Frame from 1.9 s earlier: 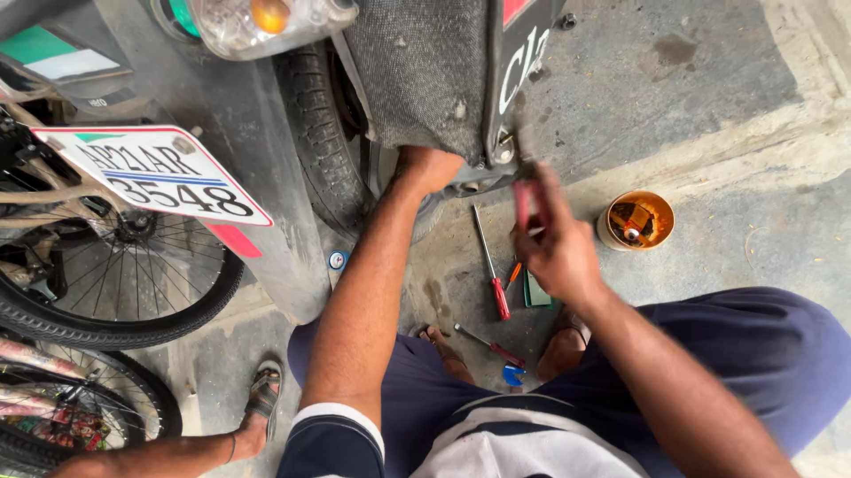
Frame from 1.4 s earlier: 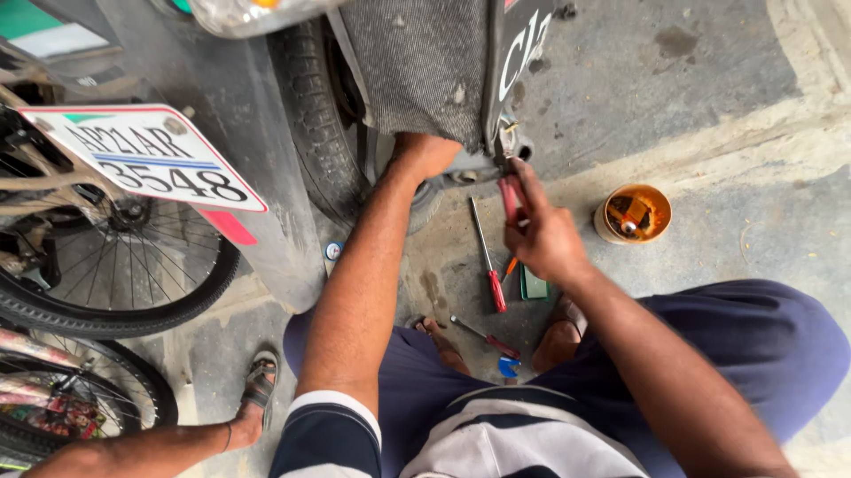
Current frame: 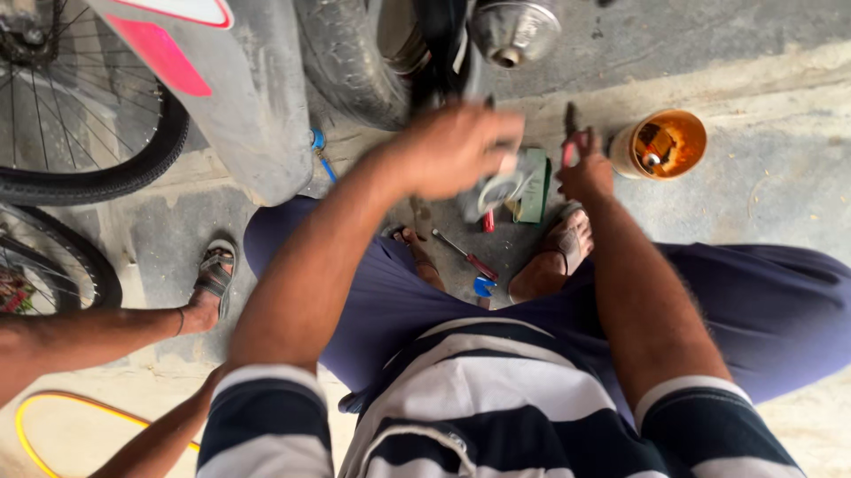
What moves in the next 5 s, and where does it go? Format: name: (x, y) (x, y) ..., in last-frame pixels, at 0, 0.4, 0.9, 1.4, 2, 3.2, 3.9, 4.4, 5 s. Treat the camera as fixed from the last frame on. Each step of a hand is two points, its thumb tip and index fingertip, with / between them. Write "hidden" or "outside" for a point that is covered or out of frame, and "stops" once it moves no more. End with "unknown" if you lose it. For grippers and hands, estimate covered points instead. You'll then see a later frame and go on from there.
red-handled pliers: (572, 139) (589, 114) stops
black rubber inner tube: (489, 179) (462, 188) (467, 164) (464, 159) (458, 151) (465, 148) (457, 147) stops
small orange-handled valve tool: (521, 202) (521, 202) hidden hidden hidden (561, 129) (525, 153) (490, 177) (485, 196)
left hand: (507, 166)/(494, 151) (494, 175)/(480, 165) (448, 187)/(456, 178) (451, 182)/(459, 168) (452, 186)/(429, 148) (474, 191)/(474, 181) (488, 203)/(489, 188) (487, 205)/(493, 190) (490, 210)/(495, 198)
right hand: (564, 152)/(595, 118) (518, 167)/(508, 175) (474, 196)/(471, 184) (520, 143)/(510, 167) (506, 211)/(499, 189) (563, 143)/(569, 128) (489, 191)/(481, 183) (505, 197)/(492, 164) (507, 200)/(502, 192)

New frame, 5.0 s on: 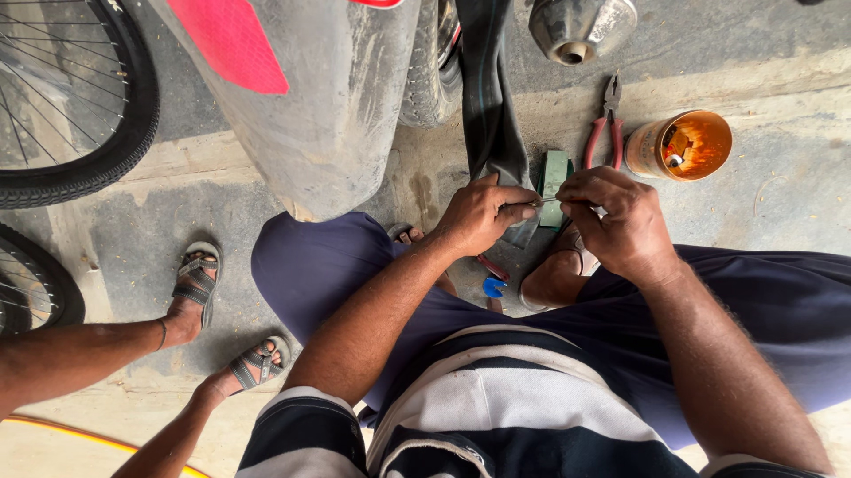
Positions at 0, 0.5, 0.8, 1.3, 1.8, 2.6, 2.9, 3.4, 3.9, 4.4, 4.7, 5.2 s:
black rubber inner tube: (499, 153) (498, 149) (498, 147) (499, 147) (503, 145) (508, 147) (509, 147) (507, 147) (507, 149) (510, 143) (501, 136) (516, 126)
left hand: (535, 213)/(535, 201) (537, 213)/(538, 200) (535, 214)/(537, 201) (536, 216)/(540, 203) (536, 218)/(538, 204) (537, 222)/(537, 208) (537, 222)/(539, 209) (534, 227)/(538, 212) (526, 226)/(532, 216) (523, 218)/(531, 211) (516, 196)/(507, 186) (527, 189)/(517, 179)
right hand: (567, 205)/(564, 197) (560, 208)/(560, 196) (562, 205)/(563, 194) (554, 209)/(572, 193) (555, 217)/(577, 209) (552, 224)/(575, 216) (553, 228)/(575, 217) (554, 246)/(561, 226) (543, 232)/(555, 230) (543, 221)/(546, 214) (562, 202)/(556, 190) (545, 193)/(568, 176)

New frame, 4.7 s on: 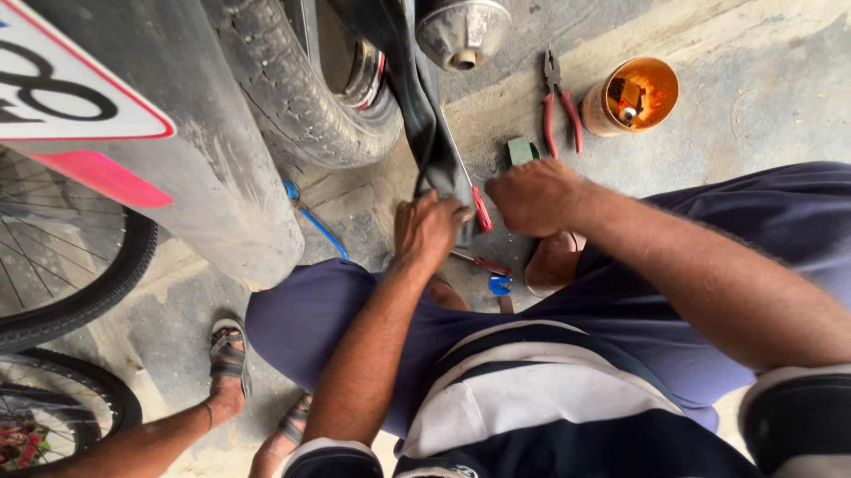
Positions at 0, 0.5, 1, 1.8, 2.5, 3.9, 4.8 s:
black rubber inner tube: (439, 159) (447, 151) (436, 156) (414, 157) (415, 150) (398, 136) (394, 177)
small green box: (521, 153) (523, 162) (655, 106) (636, 113) stops
long red-handled screwdriver: (468, 179) (468, 179) (468, 179) (465, 201) (523, 125) (574, 49) (574, 49)
short dark-red screwdriver: (480, 262) (480, 262) (480, 262) (480, 262) (504, 136) (532, 89) (532, 89)
left hand: (469, 210)/(460, 202) (477, 201)/(467, 193) (465, 202)/(453, 194) (408, 229)/(399, 214) (413, 219)/(406, 212) (420, 177)/(415, 172) (340, 43)/(313, 14)
right hand: (515, 203)/(508, 192) (516, 190)/(534, 167) (615, 104)/(654, 82) (471, 228)/(482, 226) (512, 148)/(523, 159) (403, 79)/(387, 106) (435, 176)/(432, 170)

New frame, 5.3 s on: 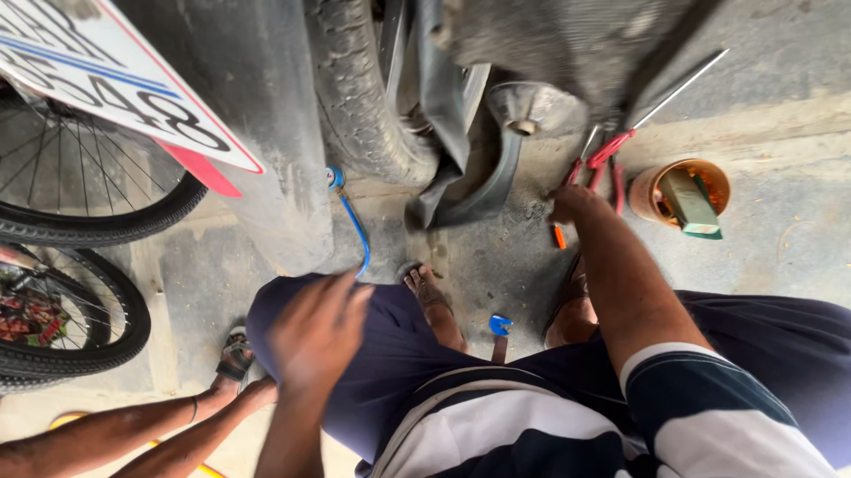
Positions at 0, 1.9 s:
pressure gauge with blue hose: (354, 216) outside
left hand: (360, 292)/(349, 277) outside
right hand: (549, 188)/(554, 174) outside

